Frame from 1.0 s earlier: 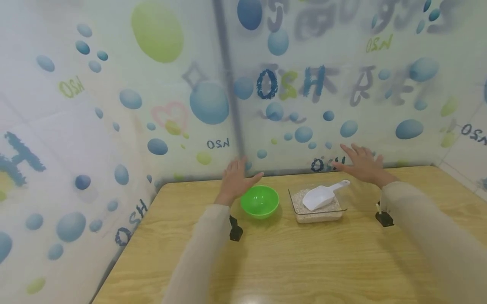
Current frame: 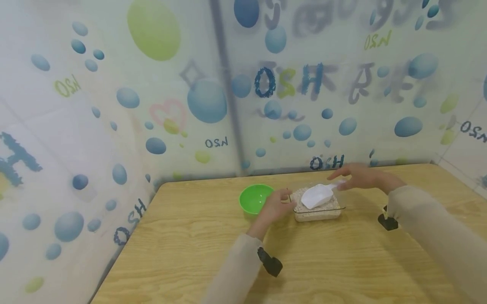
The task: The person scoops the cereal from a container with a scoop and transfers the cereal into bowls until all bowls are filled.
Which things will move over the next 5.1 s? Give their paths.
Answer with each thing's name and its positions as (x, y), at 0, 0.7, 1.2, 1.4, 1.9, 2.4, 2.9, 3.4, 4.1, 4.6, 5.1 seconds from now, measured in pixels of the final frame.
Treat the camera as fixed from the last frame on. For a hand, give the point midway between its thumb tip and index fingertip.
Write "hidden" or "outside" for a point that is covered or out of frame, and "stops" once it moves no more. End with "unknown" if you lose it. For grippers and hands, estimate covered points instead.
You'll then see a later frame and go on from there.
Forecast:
white plastic scoop: (320, 195) (319, 195) (327, 188) (330, 187) (332, 184) (329, 187) (327, 190) (322, 191) (314, 193) stops
right hand: (328, 184) (327, 186) (336, 180) (340, 177) (339, 173) (336, 178) (336, 182) (332, 184) (320, 189) (319, 191) (325, 188)

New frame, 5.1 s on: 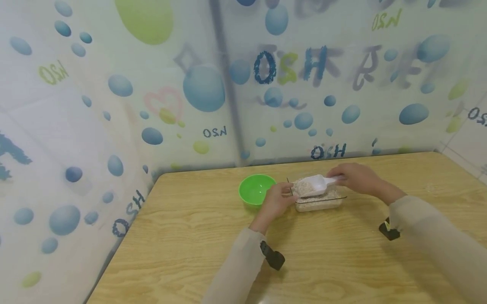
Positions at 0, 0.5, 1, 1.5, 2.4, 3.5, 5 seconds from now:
white plastic scoop: (314, 185) (317, 182) (317, 176) (299, 176) (276, 176) (264, 183) (268, 179)
left hand: (292, 191) (292, 192) (286, 188) (270, 181) (232, 183) (240, 190) (239, 190)
right hand: (327, 180) (332, 177) (329, 172) (313, 170) (289, 170) (272, 174) (275, 170)

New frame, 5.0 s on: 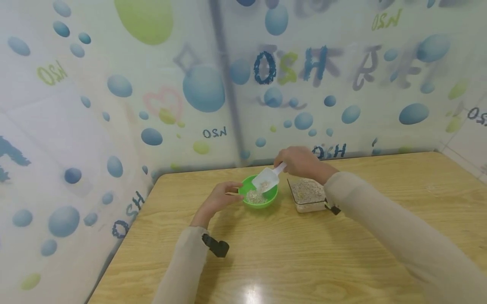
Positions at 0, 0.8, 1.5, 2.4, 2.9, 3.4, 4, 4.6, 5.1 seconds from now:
white plastic scoop: (268, 179) (274, 174) (300, 168) (328, 171) (334, 171) (334, 173) (328, 179) (320, 179) (315, 182)
left hand: (239, 191) (237, 190) (250, 185) (286, 192) (292, 194) stops
right hand: (275, 170) (282, 165) (312, 161) (339, 162) (341, 160) (339, 162) (336, 170) (331, 172) (325, 175)

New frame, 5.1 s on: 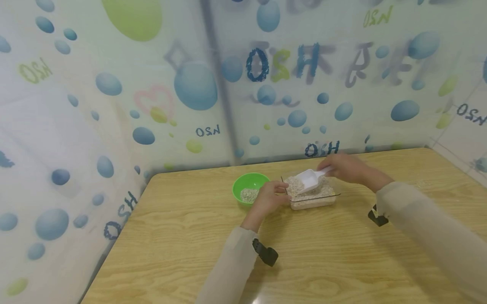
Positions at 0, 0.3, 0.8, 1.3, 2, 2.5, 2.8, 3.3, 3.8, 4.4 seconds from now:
white plastic scoop: (309, 180) (305, 181) (305, 182) (309, 179) (297, 175) (281, 175) (275, 174) (268, 174) (264, 175) (263, 174)
left hand: (286, 192) (286, 192) (287, 192) (286, 192) (271, 184) (247, 181) (233, 180) (232, 189) stops
right hand: (318, 172) (314, 175) (316, 175) (322, 173) (311, 169) (295, 168) (288, 168) (279, 165) (273, 165) (272, 163)

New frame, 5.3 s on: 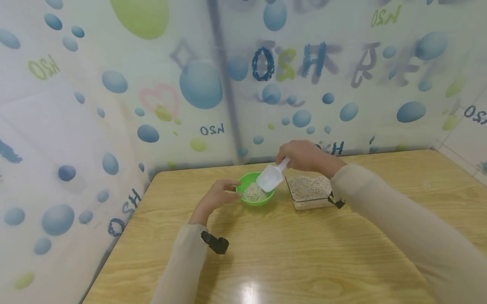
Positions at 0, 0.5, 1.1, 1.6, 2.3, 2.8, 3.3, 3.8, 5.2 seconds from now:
white plastic scoop: (272, 177) (277, 170) (301, 168) (324, 171) (334, 170) (333, 171) (327, 177) (325, 178) (311, 184)
left hand: (237, 189) (234, 186) (251, 184) (279, 187) (290, 191) stops
right hand: (279, 166) (287, 163) (313, 159) (333, 161) (341, 158) (336, 159) (332, 167) (334, 170) (321, 178)

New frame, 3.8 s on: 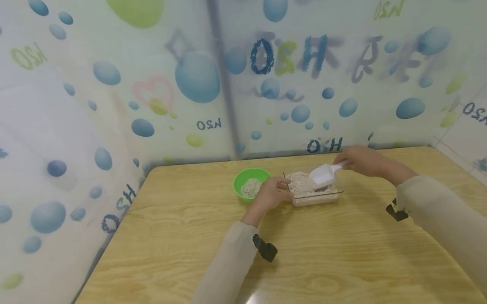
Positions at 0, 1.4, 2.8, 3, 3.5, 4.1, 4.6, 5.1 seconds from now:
white plastic scoop: (324, 175) (310, 181) (317, 174) (314, 172) (298, 170) (279, 173) (265, 177) (257, 182)
left hand: (289, 188) (289, 187) (285, 187) (280, 184) (261, 178) (236, 177) (231, 183) (233, 185)
right hand: (333, 167) (319, 175) (332, 168) (330, 166) (313, 163) (293, 165) (277, 168) (266, 172)

